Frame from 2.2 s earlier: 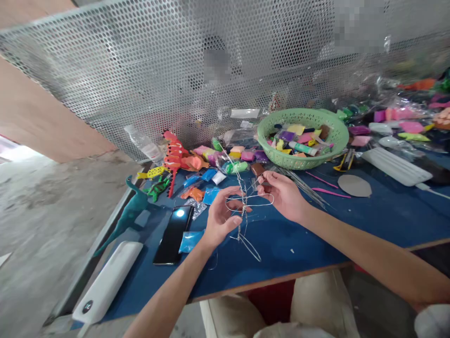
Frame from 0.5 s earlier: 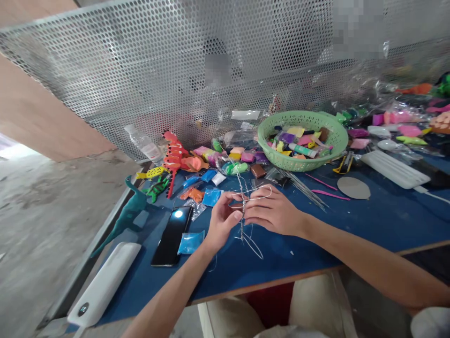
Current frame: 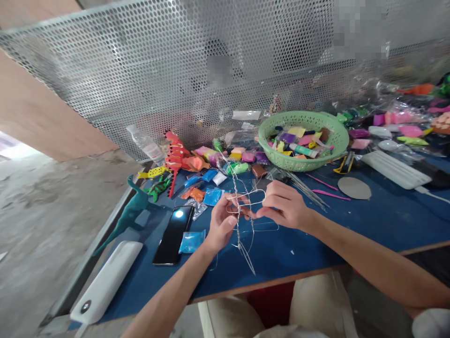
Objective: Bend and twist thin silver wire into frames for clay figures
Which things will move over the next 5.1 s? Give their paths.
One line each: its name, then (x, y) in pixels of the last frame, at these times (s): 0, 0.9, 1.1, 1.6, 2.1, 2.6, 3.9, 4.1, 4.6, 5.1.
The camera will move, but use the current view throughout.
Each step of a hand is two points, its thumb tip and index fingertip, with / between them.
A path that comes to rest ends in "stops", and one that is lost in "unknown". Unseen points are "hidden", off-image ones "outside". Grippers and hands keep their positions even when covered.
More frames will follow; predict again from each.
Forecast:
twisted silver wire frame: (238, 207) (254, 207) (253, 207) (251, 206) (235, 200) (230, 200) (261, 207) (250, 204) stops
left hand: (234, 220)/(237, 207) (246, 209)/(248, 200) (242, 208)/(247, 201) (241, 206)/(246, 196) (233, 198)/(243, 194) (231, 195)/(240, 193) (242, 205)/(242, 200) (240, 199)/(236, 194) (238, 196)/(238, 189) (240, 198)/(243, 194)
right hand: (257, 216)/(263, 214) (253, 213)/(239, 210) (254, 213)/(241, 209) (254, 209)/(241, 207) (255, 202)/(251, 197) (256, 205)/(252, 204) (252, 210)/(249, 208) (255, 207)/(248, 203) (259, 198)/(249, 187) (260, 196)/(249, 187)

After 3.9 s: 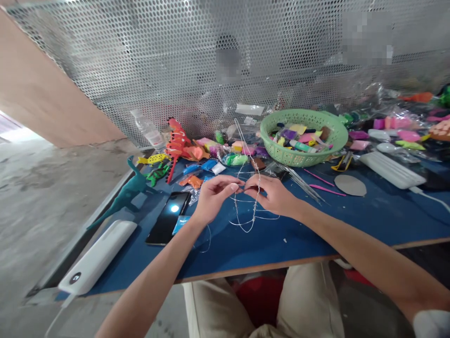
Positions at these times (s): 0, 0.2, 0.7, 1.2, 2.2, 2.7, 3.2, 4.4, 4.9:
twisted silver wire frame: (256, 191) (246, 188) (243, 184) (244, 185) (232, 188) (237, 188) (245, 189) (235, 200) (239, 207)
left hand: (238, 186)/(238, 183) (236, 181)/(233, 178) (235, 179)/(235, 175) (237, 180)/(239, 179) (238, 182)/(239, 184) (238, 182)/(237, 183) (242, 186)/(241, 184) (226, 195)/(227, 194) (238, 195)/(238, 194)
right hand: (247, 193)/(244, 191) (250, 190)/(244, 186) (255, 181)/(246, 169) (256, 180)/(246, 170) (256, 183)/(243, 172) (254, 184)/(245, 174) (251, 185)/(243, 176) (252, 194)/(246, 191) (251, 203)/(250, 205)

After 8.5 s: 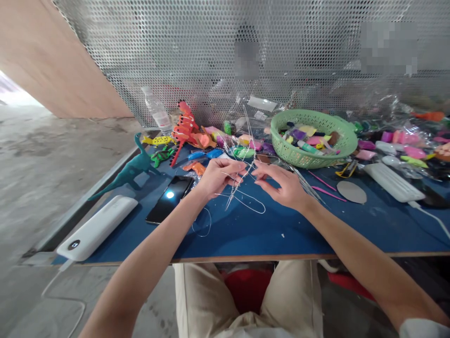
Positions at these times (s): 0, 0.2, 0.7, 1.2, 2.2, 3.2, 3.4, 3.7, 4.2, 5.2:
twisted silver wire frame: (243, 177) (249, 178) (253, 179) (256, 179) (250, 180) (245, 188) (245, 187) (242, 195) (248, 179) (256, 178)
left hand: (245, 166)/(244, 169) (248, 167)/(247, 171) (248, 168)/(248, 170) (249, 169)/(248, 167) (244, 172)/(245, 172) (234, 178)/(240, 175) (236, 181)/(241, 174) (239, 186)/(241, 183) (242, 168)/(240, 167) (248, 170)/(244, 165)
right hand: (260, 184)/(252, 166) (261, 182)/(250, 165) (259, 180)/(249, 165) (262, 176)/(252, 162) (258, 178)/(249, 163) (258, 192)/(258, 193) (259, 193)/(259, 195) (258, 193)/(255, 195) (264, 171)/(253, 177) (261, 172)/(255, 176)

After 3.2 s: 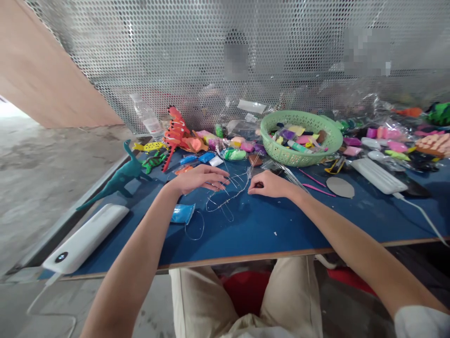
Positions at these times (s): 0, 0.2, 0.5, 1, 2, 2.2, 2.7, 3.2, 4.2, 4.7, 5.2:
twisted silver wire frame: (237, 190) (237, 189) (233, 197) (239, 181) (246, 179) (243, 177) (244, 176) (243, 177) (239, 192) (234, 196) (232, 196)
left hand: (225, 180)/(231, 177) (227, 183)/(232, 176) (229, 188)/(232, 185) (231, 169)/(230, 169) (237, 171)/(234, 167) (234, 168)/(231, 167) (232, 166)/(233, 161) (232, 165)/(235, 164) (232, 185)/(234, 184) (233, 187)/(235, 183) (232, 184)/(231, 182)
right hand: (249, 193)/(251, 194) (250, 194)/(251, 195) (249, 193)/(247, 196) (254, 172)/(244, 178) (251, 173)/(245, 177) (248, 178)/(241, 180) (249, 173)/(241, 172) (250, 171)/(246, 167) (254, 173)/(251, 173) (248, 197)/(247, 197) (247, 188)/(243, 190)

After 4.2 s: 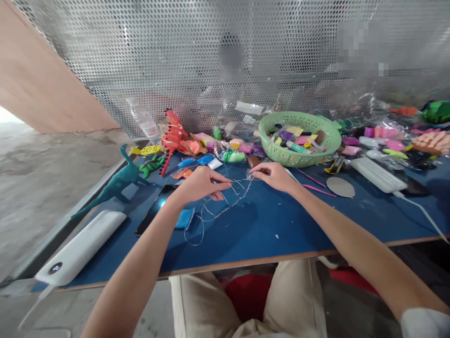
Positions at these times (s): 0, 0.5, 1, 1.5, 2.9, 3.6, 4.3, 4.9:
twisted silver wire frame: (239, 194) (234, 199) (232, 199) (235, 201) (237, 185) (233, 187) (229, 195) (231, 192)
left hand: (231, 188)/(234, 187) (233, 190)/(235, 186) (232, 187)/(231, 185) (236, 188)/(237, 185) (230, 174)/(225, 171) (226, 176)/(222, 174) (224, 185)/(225, 176) (224, 203)/(223, 170)
right hand: (254, 175)/(250, 175) (248, 200)/(247, 199) (247, 190)/(243, 192) (243, 197)/(242, 195) (249, 186)/(246, 186) (248, 190)/(242, 186) (240, 198)/(239, 197) (242, 196)/(243, 198)

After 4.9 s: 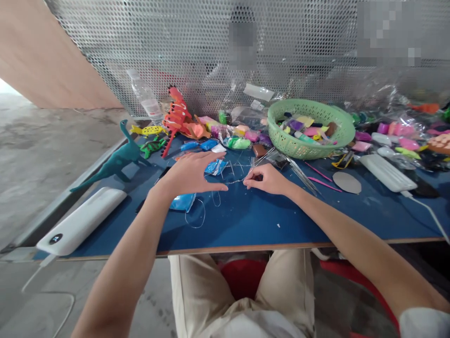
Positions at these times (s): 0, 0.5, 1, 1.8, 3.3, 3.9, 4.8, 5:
twisted silver wire frame: (234, 178) (237, 177) (237, 180) (239, 182) (241, 182) (240, 178) (249, 183) (248, 183)
left hand: (226, 188)/(228, 155) (228, 188)/(231, 162) (230, 190)/(234, 164) (232, 191)/(236, 165) (244, 174)/(244, 171) (241, 165)/(240, 169) (245, 168)/(245, 168) (244, 168)/(244, 169)
right hand: (245, 183)/(245, 186) (253, 175)/(248, 175) (244, 178)/(242, 178) (243, 177)/(243, 179) (247, 178)/(246, 178) (247, 174)/(245, 172) (247, 168)/(246, 167) (247, 168)/(246, 167)

